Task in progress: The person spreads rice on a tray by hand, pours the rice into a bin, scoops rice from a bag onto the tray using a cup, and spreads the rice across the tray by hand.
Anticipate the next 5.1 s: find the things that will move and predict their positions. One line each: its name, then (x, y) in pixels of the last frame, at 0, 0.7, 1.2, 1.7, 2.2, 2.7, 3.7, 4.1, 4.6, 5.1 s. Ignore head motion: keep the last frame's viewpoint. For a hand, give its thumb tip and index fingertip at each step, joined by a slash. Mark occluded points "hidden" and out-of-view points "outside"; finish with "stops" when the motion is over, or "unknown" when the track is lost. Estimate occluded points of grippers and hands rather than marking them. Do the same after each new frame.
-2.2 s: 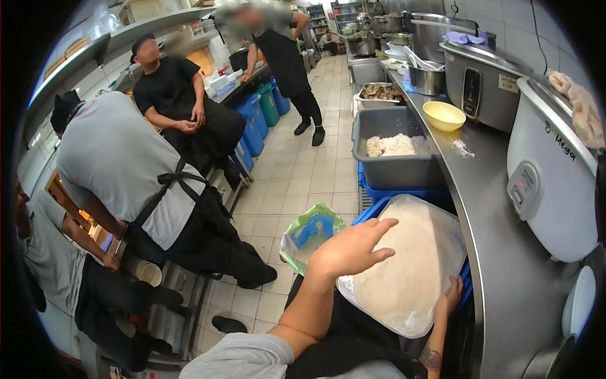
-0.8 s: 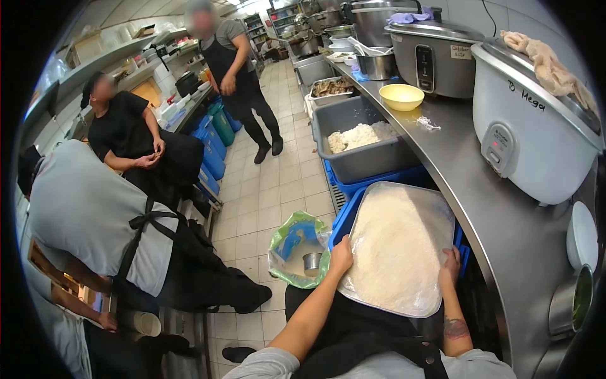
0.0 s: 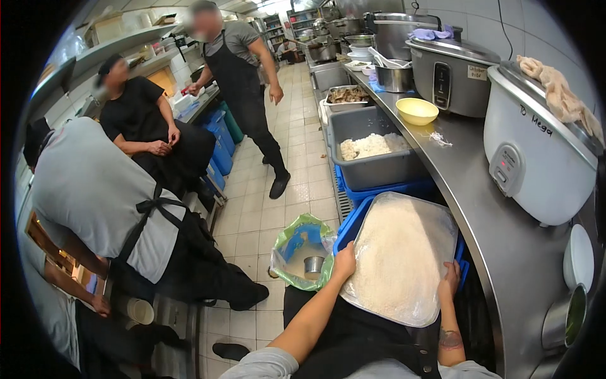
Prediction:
rectangular metal tray: (401, 259) (400, 259) (400, 259) (400, 259) (400, 259) (395, 265) (389, 284) (387, 280) (401, 259) (402, 257)
left hand: (351, 249)/(352, 243) (351, 250)/(352, 244) (351, 249)/(352, 244) (351, 250)/(352, 244) (351, 249)/(352, 245) (345, 244)/(344, 248) (337, 250)/(340, 255) (340, 249)/(345, 244) (337, 265)/(329, 258) (354, 277)/(345, 264)
right hand: (449, 271)/(447, 264) (449, 271)/(447, 264) (449, 271)/(447, 265) (449, 272)/(447, 265) (449, 273)/(447, 264) (448, 278)/(453, 264) (442, 299)/(441, 298) (449, 295)/(450, 283) (456, 272)/(462, 261) (456, 262)/(467, 258)

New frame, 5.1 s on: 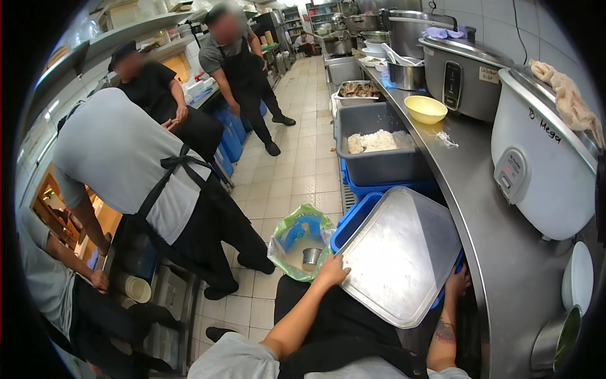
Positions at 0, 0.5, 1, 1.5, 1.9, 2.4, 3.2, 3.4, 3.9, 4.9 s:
rectangular metal tray: (400, 256) (399, 257) (402, 264) (418, 279) (421, 283) (410, 271) (397, 258) hidden hidden (396, 260)
steel measuring cup: (312, 256) (312, 256) (312, 256) (314, 253) (323, 259) (318, 277) (298, 240) (308, 231) (378, 228) (305, 233)
left hand: (348, 271)/(341, 258) (343, 267)/(337, 258) (304, 242)/(303, 248) (312, 243)/(298, 261) (331, 264)/(330, 251) (313, 272)/(323, 265) (294, 250)/(297, 243) (303, 241)/(307, 232) (359, 232)/(361, 207) (297, 246)/(284, 227)
right hand: (454, 267)/(466, 264) (450, 259)/(461, 258) (453, 260)/(459, 261) (464, 270)/(467, 268) (466, 272)/(468, 271) (458, 263)/(461, 261) (451, 258)/(461, 258) unknown

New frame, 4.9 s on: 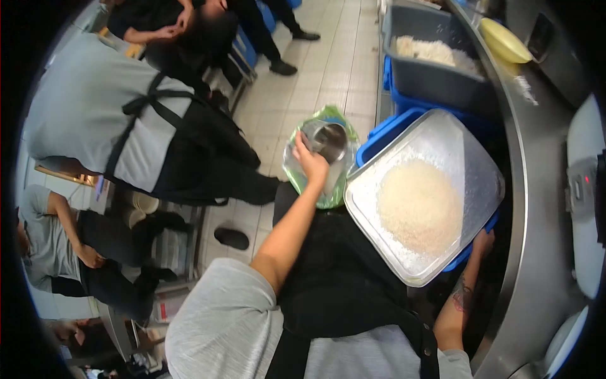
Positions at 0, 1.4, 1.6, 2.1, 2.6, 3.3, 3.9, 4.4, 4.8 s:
steel measuring cup: (326, 142) (330, 161) (322, 154) (318, 148) (309, 143) (415, 144) (341, 122) (332, 171) (332, 171)
left hand: (314, 156)/(299, 131) (314, 162)/(309, 152) (308, 157)/(299, 147) (302, 151)/(287, 141) (297, 149)/(288, 138) (401, 163)/(411, 128) (346, 147)/(323, 122) (358, 160)/(357, 158) (367, 176)/(365, 166)

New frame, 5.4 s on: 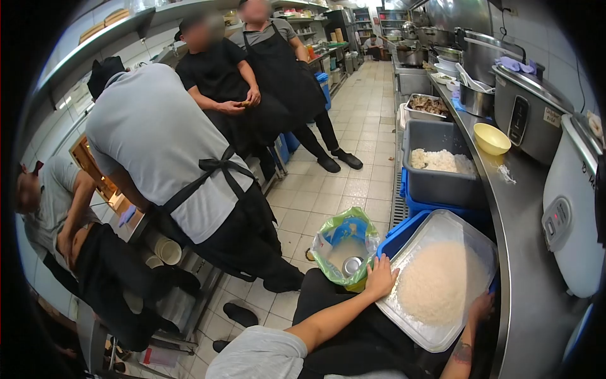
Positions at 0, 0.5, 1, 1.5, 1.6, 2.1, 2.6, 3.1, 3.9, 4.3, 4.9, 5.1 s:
left hand: (398, 270)/(386, 258) (398, 271)/(386, 257) (417, 322)/(421, 279) (449, 290)/(451, 253) (455, 281)/(455, 249) (432, 284)/(443, 277) (449, 326)/(465, 314) (449, 282)/(454, 276) (441, 275)/(447, 263) (444, 263)/(444, 246) (433, 291)/(447, 272) (442, 277)/(448, 265)

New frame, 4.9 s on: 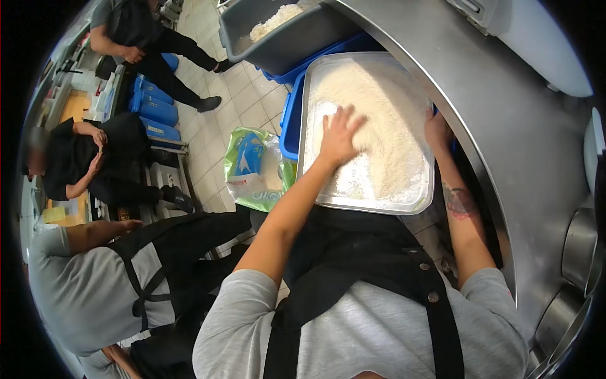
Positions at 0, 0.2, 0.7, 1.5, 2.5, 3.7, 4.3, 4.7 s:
left hand: (368, 150)/(366, 120) (367, 128)/(362, 112) (360, 136)/(363, 105) (367, 145)/(368, 138) (340, 129)/(314, 117) (361, 157)/(363, 145) (406, 179)/(417, 158) (368, 135)/(367, 124)

